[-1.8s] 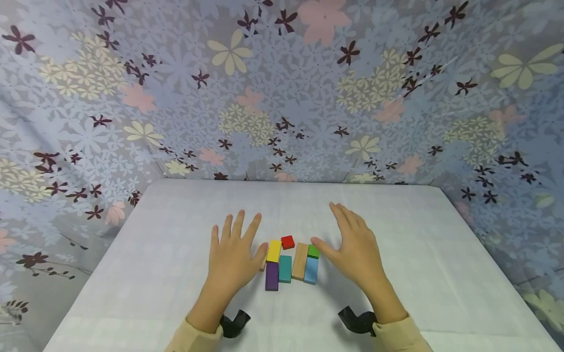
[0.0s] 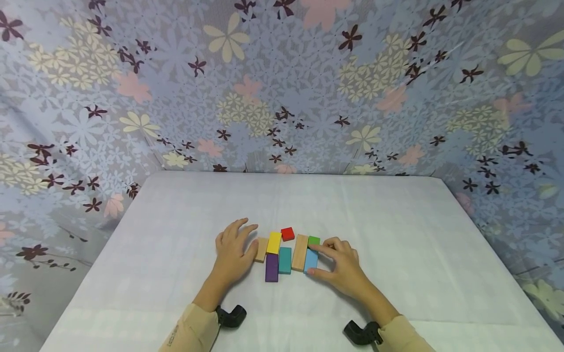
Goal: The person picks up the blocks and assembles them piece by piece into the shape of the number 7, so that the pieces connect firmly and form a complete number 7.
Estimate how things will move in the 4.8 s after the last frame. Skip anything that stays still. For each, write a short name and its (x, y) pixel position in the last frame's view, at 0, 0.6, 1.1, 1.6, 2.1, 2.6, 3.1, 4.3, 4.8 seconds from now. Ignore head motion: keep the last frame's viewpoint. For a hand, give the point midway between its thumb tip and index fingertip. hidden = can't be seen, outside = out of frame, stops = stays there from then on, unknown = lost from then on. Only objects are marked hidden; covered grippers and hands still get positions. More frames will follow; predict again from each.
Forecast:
light blue block: (311, 260) (311, 262) (313, 263) (314, 264) (317, 265) (330, 268) (333, 285) (332, 291) (332, 291)
left hand: (265, 233) (264, 233) (264, 233) (264, 233) (264, 234) (265, 234) (265, 235) (266, 234) (276, 236)
right hand: (314, 257) (315, 260) (317, 262) (317, 264) (318, 264) (330, 267) (334, 283) (335, 289) (334, 289)

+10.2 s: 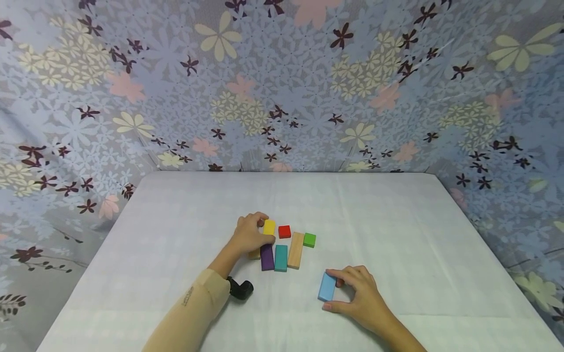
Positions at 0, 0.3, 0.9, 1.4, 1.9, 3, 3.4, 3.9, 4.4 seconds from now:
yellow block: (269, 228) (269, 227) (277, 218) (322, 233) (333, 255) (333, 261) stops
left hand: (279, 227) (280, 227) (288, 218) (332, 234) (340, 254) (337, 259) (339, 260) (312, 241) (289, 248)

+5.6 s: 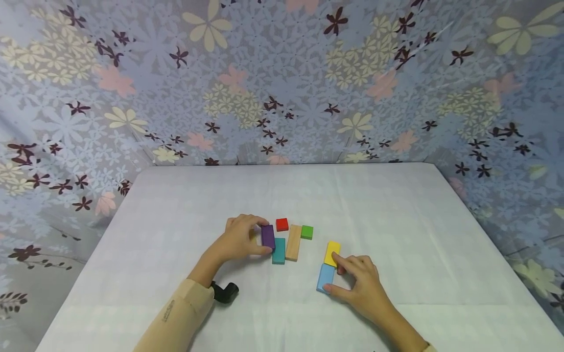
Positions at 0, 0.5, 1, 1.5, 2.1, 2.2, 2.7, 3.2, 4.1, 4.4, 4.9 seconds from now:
purple block: (268, 237) (304, 226) (328, 225) (334, 229) stops
left hand: (278, 238) (313, 226) (338, 224) (342, 226) (342, 228) (340, 228) (308, 215) (276, 223) (301, 240) (307, 241) (309, 240)

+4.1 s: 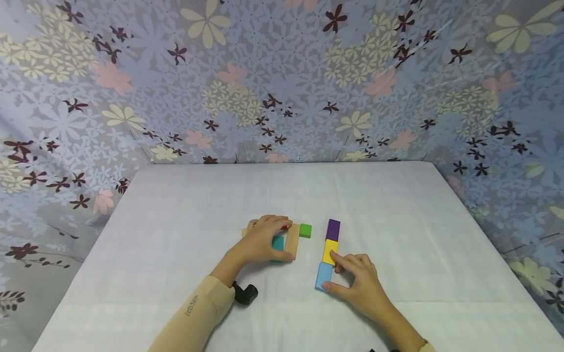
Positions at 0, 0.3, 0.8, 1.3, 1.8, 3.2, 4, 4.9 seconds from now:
long natural wood block: (292, 241) (293, 240) (294, 241) (305, 214) (324, 205) (338, 207) stops
left hand: (300, 238) (305, 239) (307, 239) (318, 212) (336, 204) (344, 202) (319, 226) (319, 222)

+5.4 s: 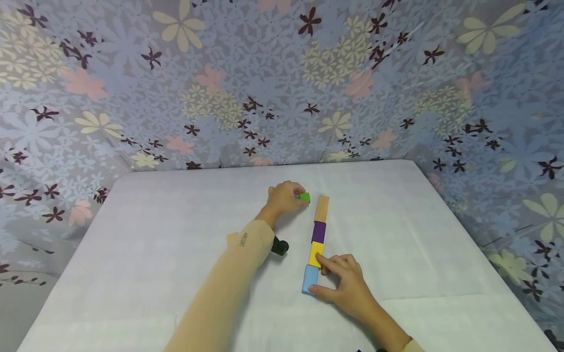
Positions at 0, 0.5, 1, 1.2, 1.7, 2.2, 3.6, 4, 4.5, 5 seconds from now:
small green block: (304, 197) (308, 196) (314, 191) (316, 191) (321, 190) stops
teal block: (257, 252) (257, 252) (257, 252) (257, 252) (257, 252) (257, 252) (257, 252) (257, 252) (260, 251) (282, 222)
left hand: (313, 197) (317, 195) (321, 188) (323, 187) (327, 186) (331, 190) (268, 224) (266, 254) (269, 250) (289, 222)
right hand: (318, 271) (318, 270) (318, 271) (318, 271) (318, 270) (318, 270) (322, 242) (322, 238) stops

